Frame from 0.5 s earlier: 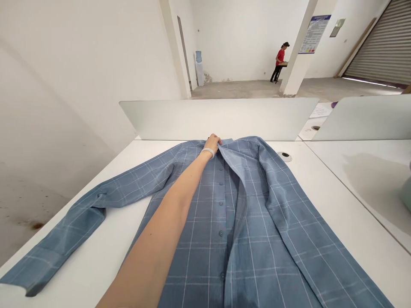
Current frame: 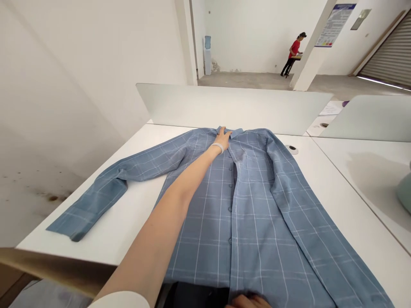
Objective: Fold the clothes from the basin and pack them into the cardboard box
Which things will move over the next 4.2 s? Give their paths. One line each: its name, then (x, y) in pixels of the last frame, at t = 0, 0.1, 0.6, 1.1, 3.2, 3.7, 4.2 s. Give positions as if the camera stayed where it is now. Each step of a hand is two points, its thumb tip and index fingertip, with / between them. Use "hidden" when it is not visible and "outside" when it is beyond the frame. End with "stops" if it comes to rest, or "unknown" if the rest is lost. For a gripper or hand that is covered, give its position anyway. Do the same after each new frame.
blue plaid shirt: (231, 201) (233, 200) (229, 212) (230, 206) (233, 195) (231, 197) hidden
left hand: (226, 143)/(232, 134) (221, 146)/(228, 138) (169, 162)/(175, 152) outside unknown

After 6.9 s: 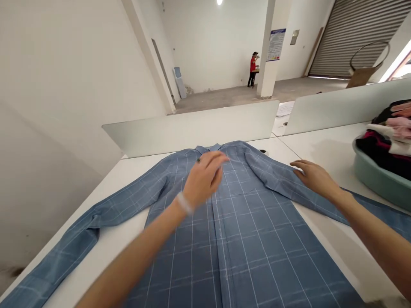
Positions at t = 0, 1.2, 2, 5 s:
blue plaid shirt: (217, 227) (217, 205) (216, 203) (219, 217)
left hand: (220, 160)/(223, 154) (216, 142)/(217, 141) (217, 142)/(219, 141) (240, 165)/(234, 158)
right hand: (296, 169)/(289, 166) (255, 149)/(253, 150) (262, 145)/(262, 143) unknown

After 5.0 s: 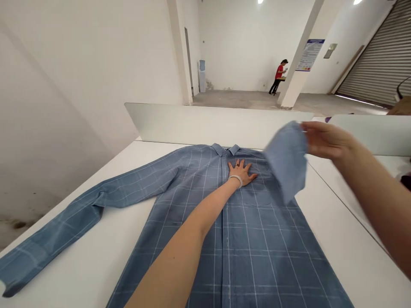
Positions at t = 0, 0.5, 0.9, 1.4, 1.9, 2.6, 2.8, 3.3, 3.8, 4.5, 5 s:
blue plaid shirt: (226, 224) (228, 221) (225, 224) (227, 220) (227, 218) (226, 231) (226, 230) (226, 229) (224, 222) (223, 217) (223, 213)

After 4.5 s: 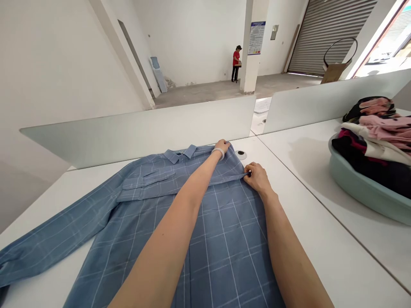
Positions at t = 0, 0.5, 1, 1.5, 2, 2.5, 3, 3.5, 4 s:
left hand: (229, 143)/(228, 145) (235, 145)/(233, 144) (229, 148)/(229, 146) (217, 155)/(221, 150) (169, 184)/(167, 175) (160, 183)/(157, 174) (116, 191)/(116, 182) (70, 226)/(72, 214) (62, 216)/(68, 204)
right hand: (247, 176)/(244, 175) (244, 180)/(240, 181) (235, 176)/(234, 178) (234, 178)/(235, 181) (234, 180)/(236, 182) (233, 180)/(236, 182) (233, 180)/(236, 182) (156, 202)/(158, 189) (141, 207)/(145, 194)

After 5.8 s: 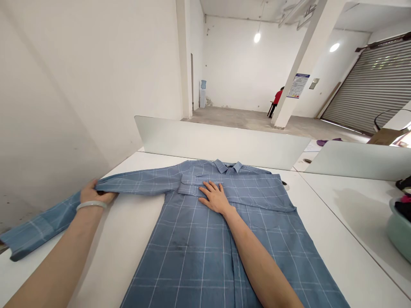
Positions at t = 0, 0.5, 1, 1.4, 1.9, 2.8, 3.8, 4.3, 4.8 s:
blue plaid shirt: (230, 235) (231, 239) (232, 244) (232, 249) (235, 251) (234, 252) (232, 232) (232, 247) (232, 247)

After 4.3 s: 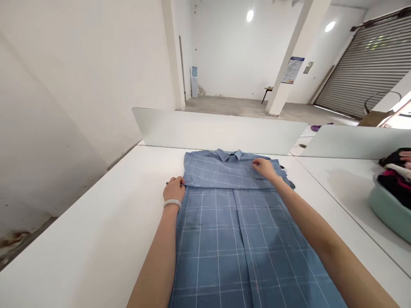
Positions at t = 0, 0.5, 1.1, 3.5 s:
left hand: (181, 186)/(184, 186) (182, 186)/(184, 185) (182, 185)/(185, 184) outside
right hand: (253, 166)/(251, 164) (277, 176)/(278, 173) (277, 166)/(280, 161) unknown

